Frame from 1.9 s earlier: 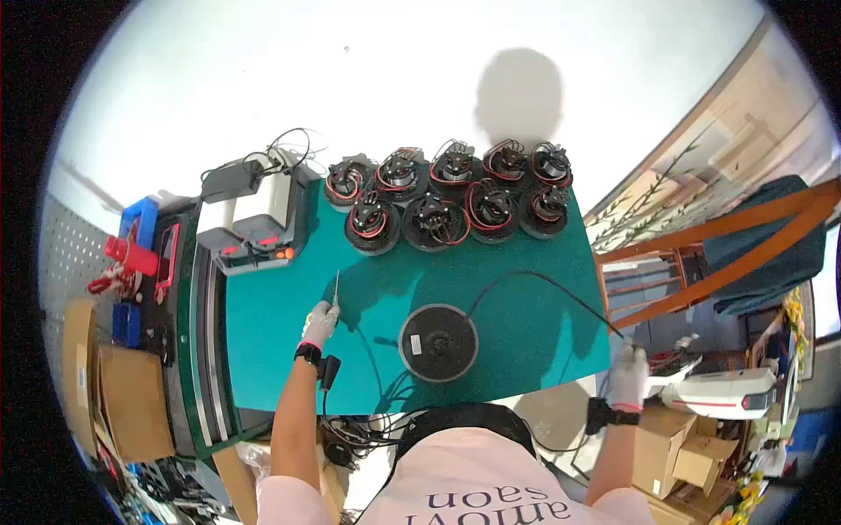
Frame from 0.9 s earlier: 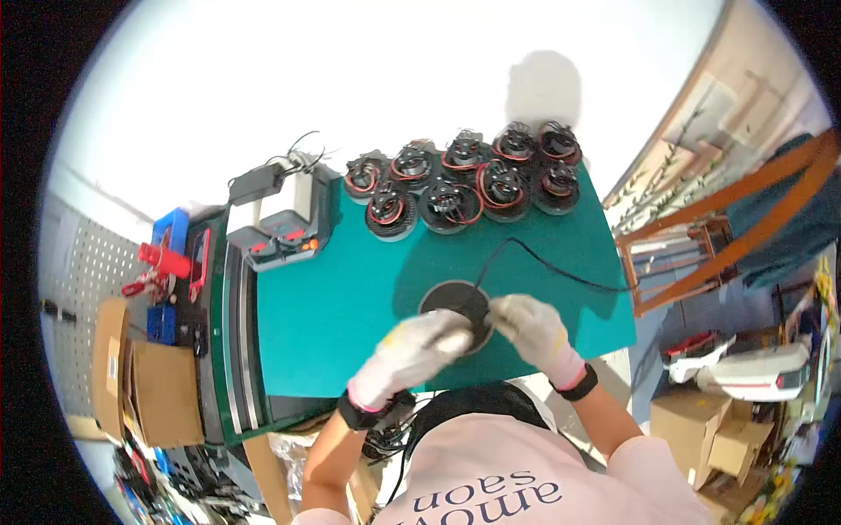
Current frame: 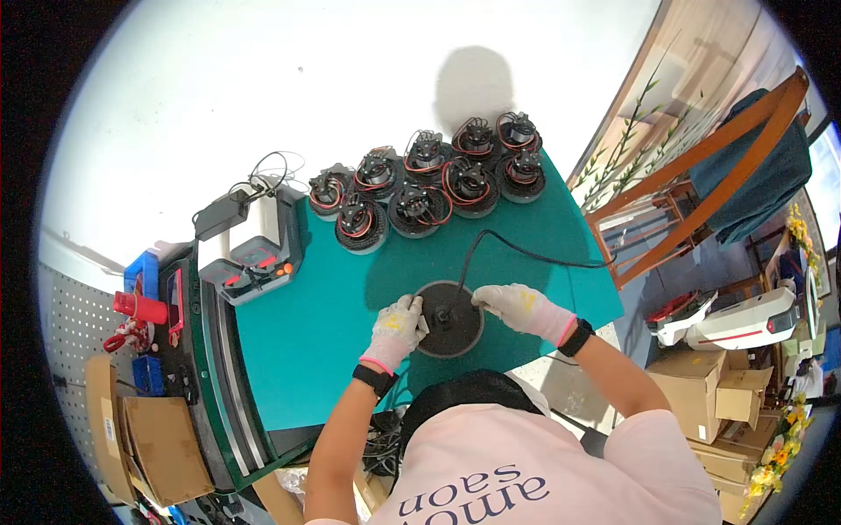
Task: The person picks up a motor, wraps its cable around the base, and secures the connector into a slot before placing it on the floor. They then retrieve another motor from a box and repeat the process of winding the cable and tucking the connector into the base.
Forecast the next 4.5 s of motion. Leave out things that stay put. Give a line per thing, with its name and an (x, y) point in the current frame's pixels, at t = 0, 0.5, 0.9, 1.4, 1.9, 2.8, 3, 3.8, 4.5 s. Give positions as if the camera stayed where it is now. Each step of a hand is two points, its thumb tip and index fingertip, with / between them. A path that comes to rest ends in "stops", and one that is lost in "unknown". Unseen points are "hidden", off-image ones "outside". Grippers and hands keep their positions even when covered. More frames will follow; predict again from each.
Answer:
small thin screwdriver: (474, 301) (471, 322) (471, 333) hidden hidden hidden hidden (407, 288) (439, 276)
left hand: (421, 327)/(417, 299) (419, 323)/(417, 301) (420, 323)/(417, 302) (419, 322)/(415, 300) (416, 317)/(415, 301) (419, 347)/(405, 313) stops
right hand: (484, 310)/(478, 300) (479, 329)/(474, 320) (480, 341)/(472, 333) (473, 342)/(468, 334) (448, 352)/(439, 347) (410, 322)/(408, 315) (415, 322)/(411, 315) (416, 290)/(413, 283) (445, 272)/(441, 267)

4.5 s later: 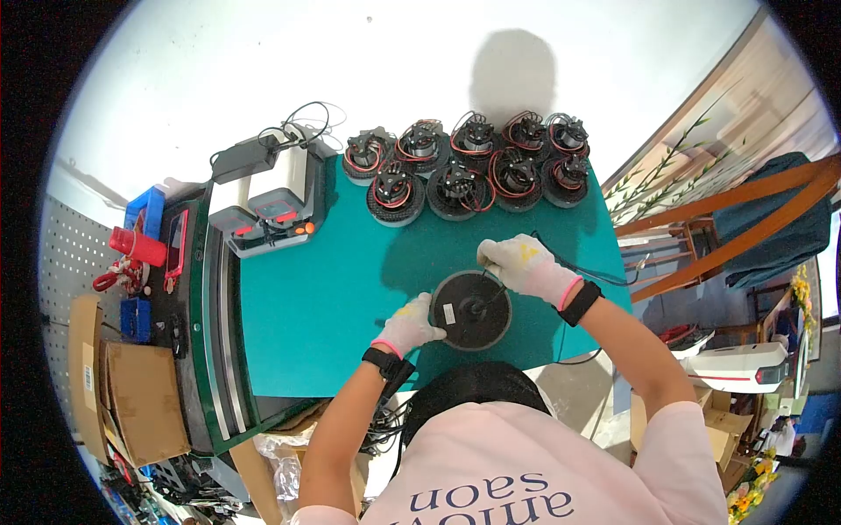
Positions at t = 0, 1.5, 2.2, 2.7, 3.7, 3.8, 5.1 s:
round black hub motor with cable: (470, 310) (465, 314) (471, 312) (471, 312) (490, 329) (488, 326) (485, 324)
small thin screwdriver: (485, 268) (450, 276) (340, 226) (345, 235) stops
left hand: (441, 333)/(428, 302) (431, 294)/(432, 282) (347, 234)/(336, 240) (383, 260)/(380, 255) (491, 305)/(490, 291) (491, 303)/(487, 290) (499, 300)/(491, 290)
right hand: (491, 265)/(488, 259) (467, 293)/(467, 266) (572, 325)/(584, 290) (537, 254)/(542, 220) (519, 333)/(516, 323) (513, 316)/(508, 307) (555, 416)/(555, 409)

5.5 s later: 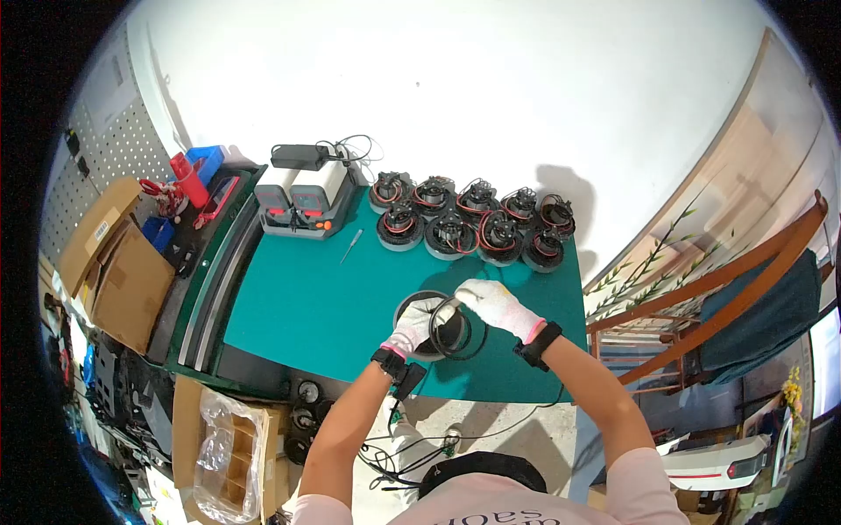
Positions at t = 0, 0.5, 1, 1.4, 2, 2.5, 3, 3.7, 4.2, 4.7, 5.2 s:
left hand: (446, 309)/(451, 302) (443, 306)/(449, 303) (450, 320)/(444, 312) (446, 314)/(448, 310) (447, 314)/(446, 305) (454, 339)/(457, 326) (459, 347)/(465, 333) (447, 337)/(456, 340) (456, 334)/(473, 335) (469, 347)/(471, 347) (450, 323)/(447, 319)
right hand: (460, 296)/(458, 297) (474, 302)/(475, 304) (477, 309)/(478, 309) (470, 305)/(467, 301) (464, 327)/(461, 322) (462, 333)/(459, 330) (460, 342)/(464, 338) (471, 339)/(476, 325) (466, 344)/(467, 336) (456, 359)/(466, 332) (477, 339)/(472, 326)

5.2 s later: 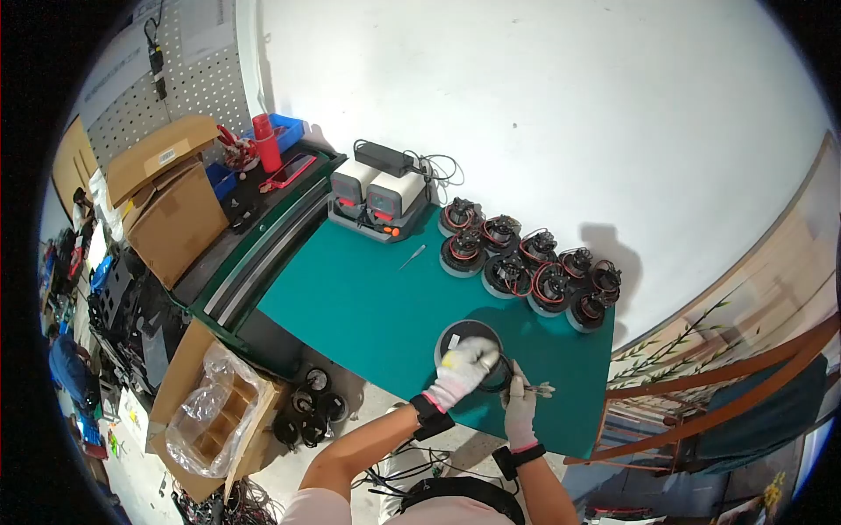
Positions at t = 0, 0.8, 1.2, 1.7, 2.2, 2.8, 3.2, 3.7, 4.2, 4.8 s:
round black hub motor with cable: (469, 353) (467, 348) (466, 352) (472, 357) (476, 345) (473, 340) (472, 340) (535, 379) (653, 432) (571, 412)
left hand: (499, 357)/(497, 352) (512, 365)/(502, 353) (513, 363)/(499, 353) (519, 355)/(500, 352) (506, 341)/(507, 329) (444, 331)/(448, 348) (451, 346)/(447, 353) (513, 392)/(491, 387) (590, 387)/(588, 353) (579, 389)/(566, 355)
right hand: (517, 377)/(513, 365) (505, 361)/(496, 365) (504, 377)/(505, 373) (506, 376)/(525, 352) (505, 372)/(501, 351) (498, 355)/(492, 357) (492, 340)/(494, 356) (570, 388)/(570, 409) (653, 440)/(652, 455) (570, 414)/(568, 425)

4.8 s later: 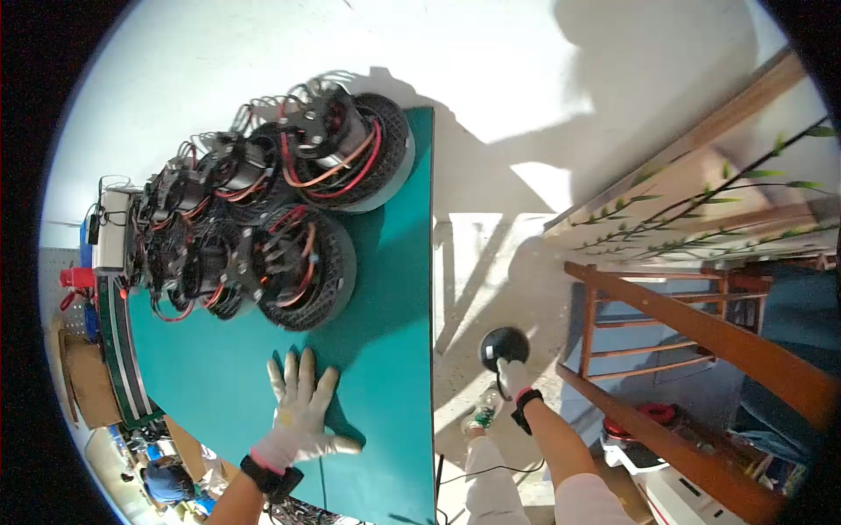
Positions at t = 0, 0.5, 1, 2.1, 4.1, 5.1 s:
round black hub motor with cable: (505, 349) (482, 296) (480, 296) hidden hidden hidden
round black hub motor with cable: hidden hidden hidden hidden (278, 412) outside
left hand: (360, 449)/(328, 367) (352, 437)/(328, 370) (345, 455)/(312, 370) (249, 495)/(220, 475) outside (189, 419)/(169, 384)
right hand: (500, 359)/(505, 370) (478, 302)/(484, 313) (476, 303)/(482, 312) (512, 473)/(514, 471) (277, 410)/(283, 412) outside

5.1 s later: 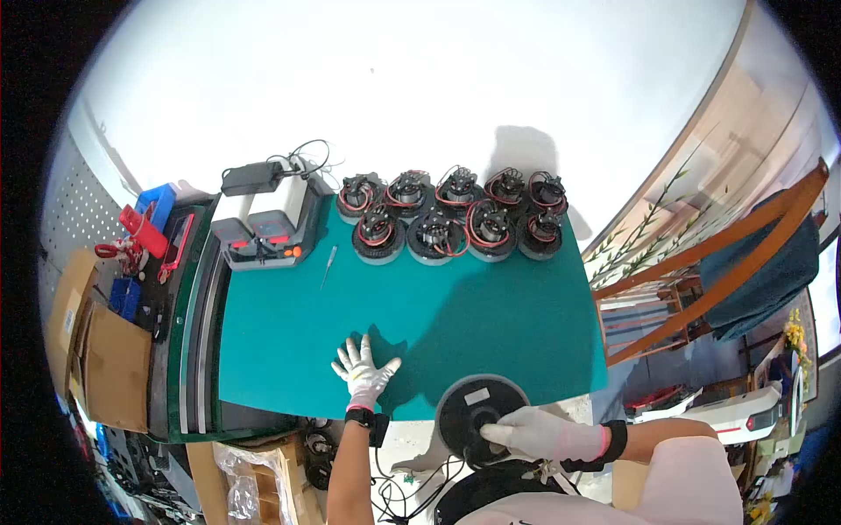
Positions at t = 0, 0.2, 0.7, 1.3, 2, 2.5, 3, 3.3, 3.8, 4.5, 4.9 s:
round black hub motor with cable: (482, 419) (499, 355) (485, 305) (481, 302) (483, 325) (485, 326) (487, 329) (487, 327) (486, 327) (494, 330) (518, 326)
left hand: (399, 365)/(364, 339) (409, 362)/(370, 334) (410, 363)/(369, 332) (409, 363)/(370, 331) (498, 366)/(496, 361) (528, 367)/(519, 374) (495, 353)/(489, 355) (502, 336)/(506, 329) (454, 319)/(451, 311) (477, 386)/(479, 372) (517, 398)/(514, 347)
right hand: (485, 430)/(502, 454) (502, 357)/(510, 386) (490, 301)/(500, 327) (489, 301)/(488, 325) (539, 358)/(528, 354) (534, 363)/(523, 356) (515, 345)/(506, 341) (523, 348)/(513, 344) (536, 327)/(533, 312) (518, 325)/(506, 309) (539, 351)/(522, 346)

